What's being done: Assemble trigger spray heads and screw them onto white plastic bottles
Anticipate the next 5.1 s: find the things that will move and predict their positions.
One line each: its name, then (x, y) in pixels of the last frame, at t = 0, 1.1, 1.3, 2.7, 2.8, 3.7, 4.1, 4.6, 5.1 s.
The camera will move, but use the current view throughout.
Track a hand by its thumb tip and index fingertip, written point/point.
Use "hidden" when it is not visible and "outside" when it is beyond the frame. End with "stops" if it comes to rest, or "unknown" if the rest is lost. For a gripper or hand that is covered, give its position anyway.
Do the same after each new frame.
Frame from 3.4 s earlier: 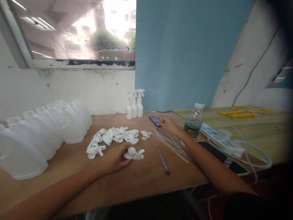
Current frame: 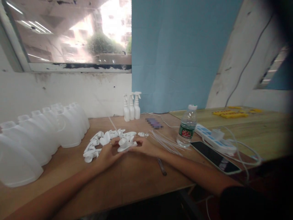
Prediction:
white trigger spray head: (127, 144) (157, 118) (159, 116) (141, 133) (141, 133) (142, 133) (143, 133) (147, 123) (152, 125)
thin clear dip tube: (111, 121) (132, 123) (135, 120) hidden hidden hidden hidden hidden hidden
white plastic bottle: (69, 131) (91, 127) (92, 130) (110, 143) (111, 143) (112, 143) (112, 143) (118, 137) (121, 140)
left hand: (124, 150)/(122, 140) (100, 131)/(98, 119) (102, 135)/(103, 121) (116, 150)/(123, 136) (116, 151)/(123, 136) (118, 152)/(124, 137) (118, 152)/(124, 137) (116, 146)/(114, 126) (118, 150)/(118, 129)

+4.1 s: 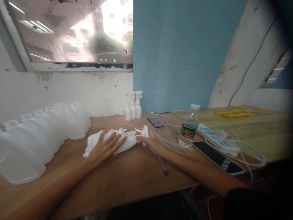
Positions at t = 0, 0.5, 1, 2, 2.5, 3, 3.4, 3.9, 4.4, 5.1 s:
white trigger spray head: (145, 133) (149, 123) (154, 124) (98, 90) (119, 98) stops
white plastic bottle: (114, 143) (120, 137) (122, 140) (111, 108) (120, 114) stops
white trigger spray head: (95, 153) (95, 153) (95, 153) (95, 153) (95, 153) (95, 153) (95, 153) (98, 149) (101, 155) (134, 152)
small white ring washer: hidden hidden hidden hidden hidden hidden hidden (143, 140) (142, 136) (140, 134)
left hand: (120, 151)/(126, 137) (117, 146)/(116, 126) (119, 150)/(119, 129) (113, 108)/(110, 107) (123, 113)/(120, 112) unknown
right hand: (136, 137)/(138, 131) (145, 127)/(143, 123) (145, 128)/(142, 126) (145, 125)/(144, 121) (143, 133)/(142, 130) (144, 136)/(143, 132) (145, 135)/(143, 132) (142, 140)/(141, 137) (139, 137)/(138, 134) (139, 134)/(138, 135)

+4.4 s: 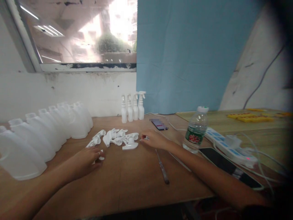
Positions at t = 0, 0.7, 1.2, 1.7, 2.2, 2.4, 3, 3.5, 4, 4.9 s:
white trigger spray head: (99, 156) (133, 156) stops
small white ring washer: (142, 138) (140, 136) (128, 150) hidden hidden hidden hidden hidden hidden hidden
thin clear dip tube: hidden hidden hidden hidden hidden hidden hidden (169, 149) (163, 136) (138, 119)
left hand: (96, 163)/(103, 157) (131, 161)/(135, 153) (129, 159)/(132, 150) (128, 161)/(128, 154) (127, 160)/(128, 153) (127, 161)/(129, 152) (127, 161)/(129, 150) (127, 161)/(130, 152) (127, 162)/(131, 149) (128, 162)/(133, 151)
right hand: (140, 140)/(139, 137) (139, 136)/(138, 137) (134, 157)/(128, 153) (132, 159)/(130, 155) (132, 160)/(126, 153) (132, 157)/(127, 150) (148, 135)/(148, 131) (154, 135)/(154, 133) (155, 119)/(153, 116) (128, 142)/(132, 147)

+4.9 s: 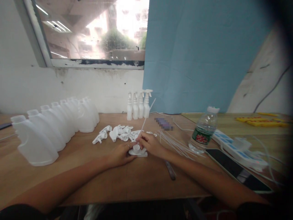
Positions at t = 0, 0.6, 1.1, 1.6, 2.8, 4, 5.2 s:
white trigger spray head: (138, 152) (138, 152) (137, 152) (137, 152) (160, 118) (154, 124) (151, 132)
thin clear dip tube: (146, 116) (147, 117) (140, 119) (141, 122) (162, 144) hidden hidden
white plastic bottle: (86, 118) (86, 118) (86, 118) (86, 118) (87, 118) (119, 133) (126, 139)
left hand: (135, 157)/(140, 147) (135, 157)/(140, 146) (136, 157)/(138, 147) (136, 154)/(138, 146) (94, 119)/(81, 111) (118, 142)/(125, 128) unknown
right hand: (136, 138)/(140, 143) (137, 137)/(140, 143) (134, 143)/(138, 146) (134, 147)/(136, 144) (162, 118)/(161, 117) (157, 121)/(154, 121) (145, 137)/(149, 130)

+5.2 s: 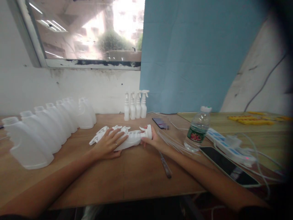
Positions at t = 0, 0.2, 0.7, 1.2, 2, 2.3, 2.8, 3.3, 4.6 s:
white trigger spray head: (148, 132) (148, 132) (148, 132) (149, 131) (156, 128) (159, 123) (110, 84) hidden (123, 95)
white plastic bottle: (123, 139) (125, 140) (125, 140) (125, 141) (129, 144) (130, 140) (113, 106) hidden (124, 110)
right hand: (142, 136)/(145, 130) (141, 136)/(146, 130) (142, 137)/(145, 130) (142, 135)/(144, 129) (149, 138)/(144, 129) (151, 133)/(146, 117) (158, 144)/(156, 146) (161, 143)/(163, 147) (162, 146)/(164, 147)

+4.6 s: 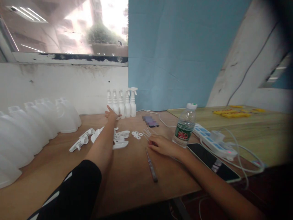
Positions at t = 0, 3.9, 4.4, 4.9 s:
left hand: (116, 112)/(112, 110) (114, 146)/(104, 128) (112, 146)/(108, 127) (118, 143)/(120, 132)

